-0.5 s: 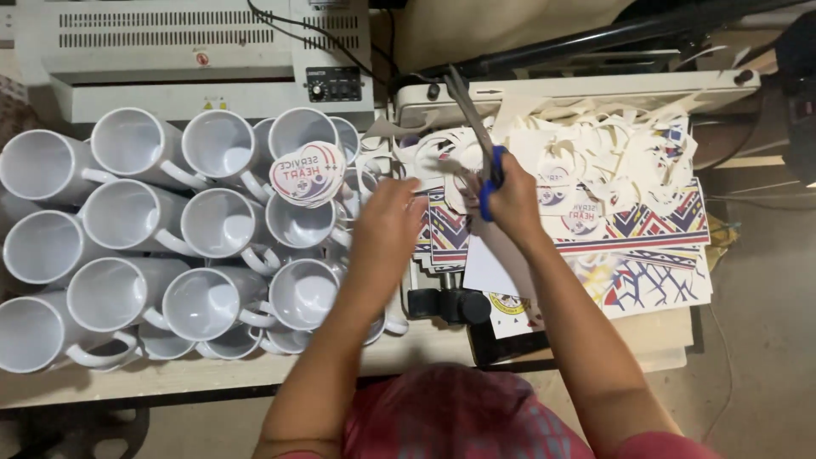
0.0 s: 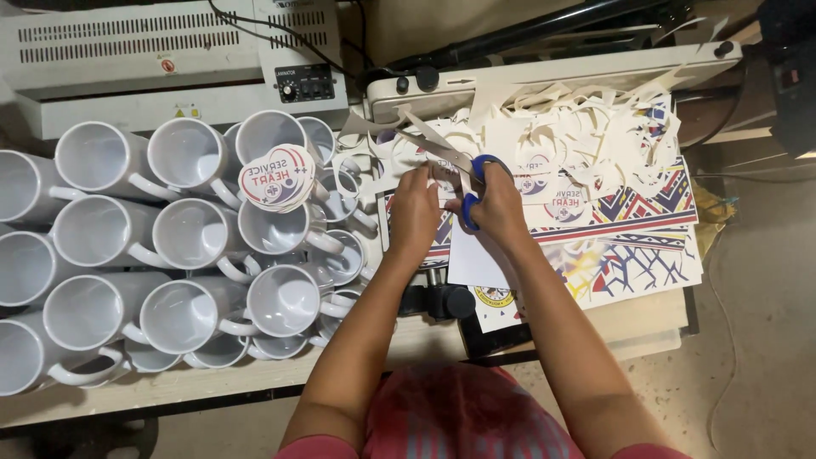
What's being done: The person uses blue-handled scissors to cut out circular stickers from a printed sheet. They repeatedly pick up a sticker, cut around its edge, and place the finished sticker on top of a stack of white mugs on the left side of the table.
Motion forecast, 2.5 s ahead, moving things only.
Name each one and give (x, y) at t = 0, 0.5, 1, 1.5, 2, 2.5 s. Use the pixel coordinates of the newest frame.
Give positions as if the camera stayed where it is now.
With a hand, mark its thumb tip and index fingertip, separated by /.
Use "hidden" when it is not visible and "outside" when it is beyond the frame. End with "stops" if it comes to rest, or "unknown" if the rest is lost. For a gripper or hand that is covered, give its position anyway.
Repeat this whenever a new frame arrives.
blue-handled scissors: (460, 162) (470, 165) (486, 163) (466, 174) (490, 159) (507, 171)
round printed Service Heart sticker: (441, 172) (446, 164) (452, 161) (451, 171) (462, 176) (480, 193)
left hand: (437, 186)/(429, 165) (431, 184)/(424, 166) (433, 185)/(428, 170) (441, 182)/(433, 166) (457, 190)/(450, 170) (464, 174)/(459, 154)
right hand: (446, 205)/(478, 178) (463, 189)/(478, 181) (479, 188)/(489, 177) (450, 202)/(484, 183) (473, 188)/(486, 182) (519, 181)/(525, 170)

